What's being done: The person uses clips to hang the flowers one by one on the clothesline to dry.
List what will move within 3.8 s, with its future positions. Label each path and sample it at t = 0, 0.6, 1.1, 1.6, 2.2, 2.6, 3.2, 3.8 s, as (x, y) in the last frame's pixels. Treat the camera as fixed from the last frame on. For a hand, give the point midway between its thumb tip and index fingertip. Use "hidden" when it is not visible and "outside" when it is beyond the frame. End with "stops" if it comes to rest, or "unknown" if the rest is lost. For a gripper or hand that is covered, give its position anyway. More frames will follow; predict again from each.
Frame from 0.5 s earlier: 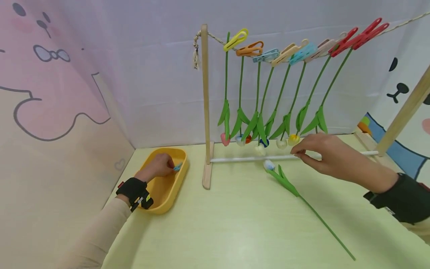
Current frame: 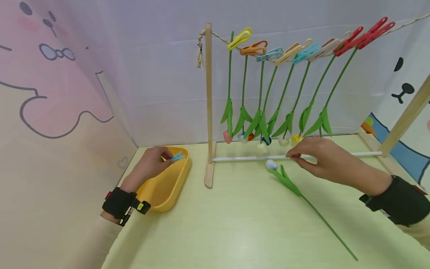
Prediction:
light blue clothespin: (178, 157) (218, 177) (252, 195) (264, 198) (299, 184) (316, 177) (323, 176) (336, 156)
pale blue artificial tulip: (308, 203) (308, 203) (308, 203) (308, 203) (308, 203) (308, 203) (301, 208) (322, 196)
left hand: (173, 161) (212, 182) (246, 198) (258, 201) (271, 196) (285, 188) (289, 193) (298, 189)
right hand: (288, 161) (272, 177) (264, 194) (271, 201) (306, 187) (323, 180) (332, 177) (338, 155)

